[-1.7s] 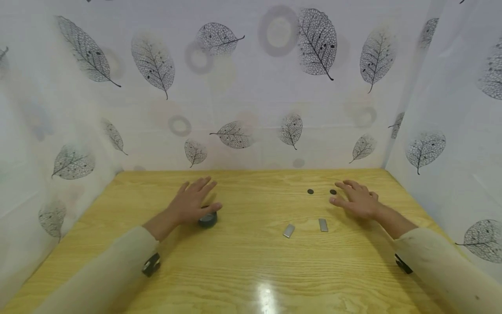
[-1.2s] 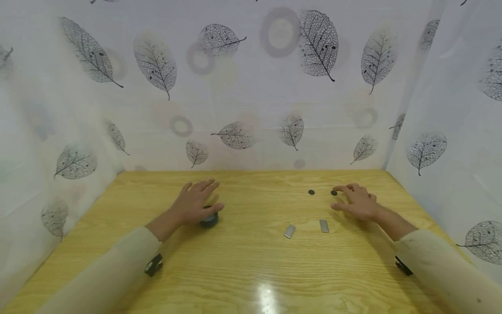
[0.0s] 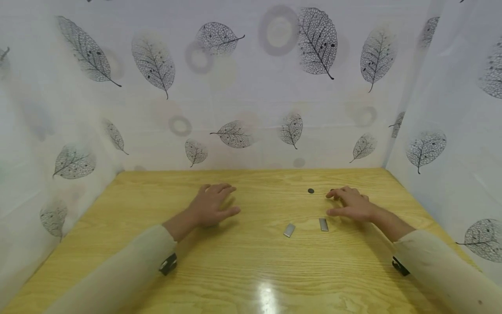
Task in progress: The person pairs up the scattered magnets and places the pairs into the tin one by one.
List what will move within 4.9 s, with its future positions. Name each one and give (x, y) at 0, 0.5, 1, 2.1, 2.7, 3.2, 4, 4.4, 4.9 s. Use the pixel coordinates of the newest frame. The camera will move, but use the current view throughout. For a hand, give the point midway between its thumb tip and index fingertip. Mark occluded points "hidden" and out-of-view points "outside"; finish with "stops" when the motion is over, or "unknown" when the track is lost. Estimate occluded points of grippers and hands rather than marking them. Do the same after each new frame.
rectangular silver magnet: (289, 230) (289, 230) (289, 230) (289, 230) (289, 230) (289, 230) (289, 228) (284, 222) (284, 221)
rectangular silver magnet: (323, 224) (323, 224) (323, 224) (323, 222) (321, 222) (318, 222) (316, 222) (315, 221) (309, 220)
left hand: (236, 199) (244, 203) (251, 209) (274, 222) (284, 226) (286, 229) (288, 228) (284, 223) (284, 222)
right hand: (327, 205) (325, 211) (324, 217) (324, 224) (321, 224) (318, 224) (316, 224) (315, 224) (310, 222)

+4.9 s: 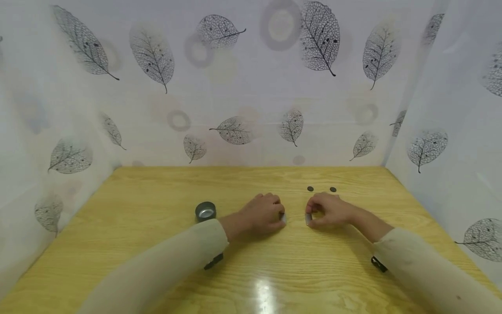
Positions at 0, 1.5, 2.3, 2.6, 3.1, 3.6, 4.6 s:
rectangular silver magnet: (283, 219) (284, 219) (285, 220) (284, 221) (285, 222) (284, 223) (298, 214)
rectangular silver magnet: (309, 218) (295, 219) (291, 220) (291, 221) (291, 221) (291, 221) (304, 214)
left hand: (283, 220) (284, 219) (280, 215) (274, 216) (259, 212) (243, 209) (211, 210)
right hand: (310, 220) (296, 221) (289, 221) (289, 222) (290, 224) (289, 224) (294, 212)

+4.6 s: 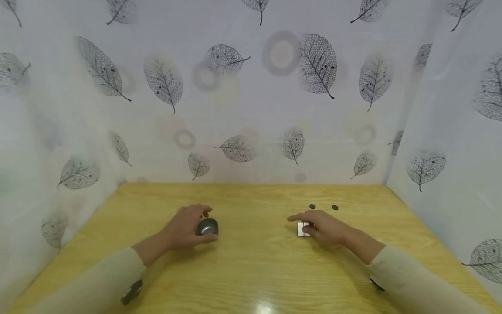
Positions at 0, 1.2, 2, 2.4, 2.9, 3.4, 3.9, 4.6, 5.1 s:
small round dark metal tin: (207, 229) (209, 227) (219, 226) (226, 225) (232, 226) (236, 226) (243, 227) (250, 227) (252, 228)
rectangular silver magnet: (300, 229) (308, 219) (305, 219) (303, 219) (301, 221) (297, 220) (293, 222) (287, 223) (283, 221)
rectangular silver magnet: (306, 229) (314, 218) (311, 218) (307, 217) (306, 219) (301, 219) (298, 220) (291, 221) (288, 220)
left hand: (214, 224) (212, 230) (222, 226) (229, 226) (236, 227) (240, 227) (247, 228) (254, 229) (255, 229)
right hand: (296, 227) (305, 220) (304, 220) (301, 218) (300, 220) (296, 220) (291, 222) (286, 223) (283, 222)

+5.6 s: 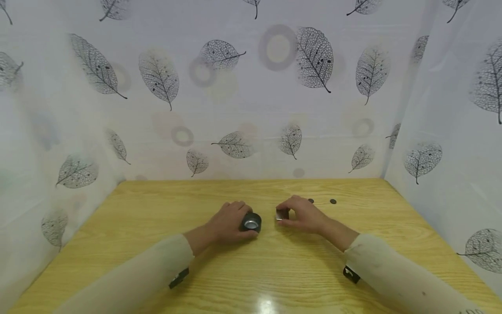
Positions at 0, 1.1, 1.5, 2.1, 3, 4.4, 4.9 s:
small round dark metal tin: (251, 223) (264, 223) stops
rectangular silver magnet: (279, 216) (275, 221) (272, 220) (270, 221) (267, 219) (265, 224) (263, 224)
rectangular silver magnet: (284, 215) (279, 219) (277, 219) (275, 220) (272, 220) (268, 224) hidden
left hand: (254, 224) (267, 226) (267, 226) (267, 225) (263, 225) stops
right hand: (278, 217) (272, 220) (271, 222) (270, 225) (271, 225) (268, 229) (271, 224)

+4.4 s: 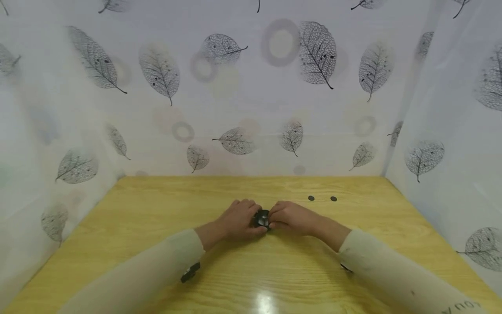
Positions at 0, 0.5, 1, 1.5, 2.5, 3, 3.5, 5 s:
left hand: (263, 221) (261, 221) (261, 216) (268, 215) (282, 214) (289, 216) (299, 214) (314, 206)
right hand: (269, 226) (272, 221) (284, 214) (300, 207) (324, 201) (329, 201) stops

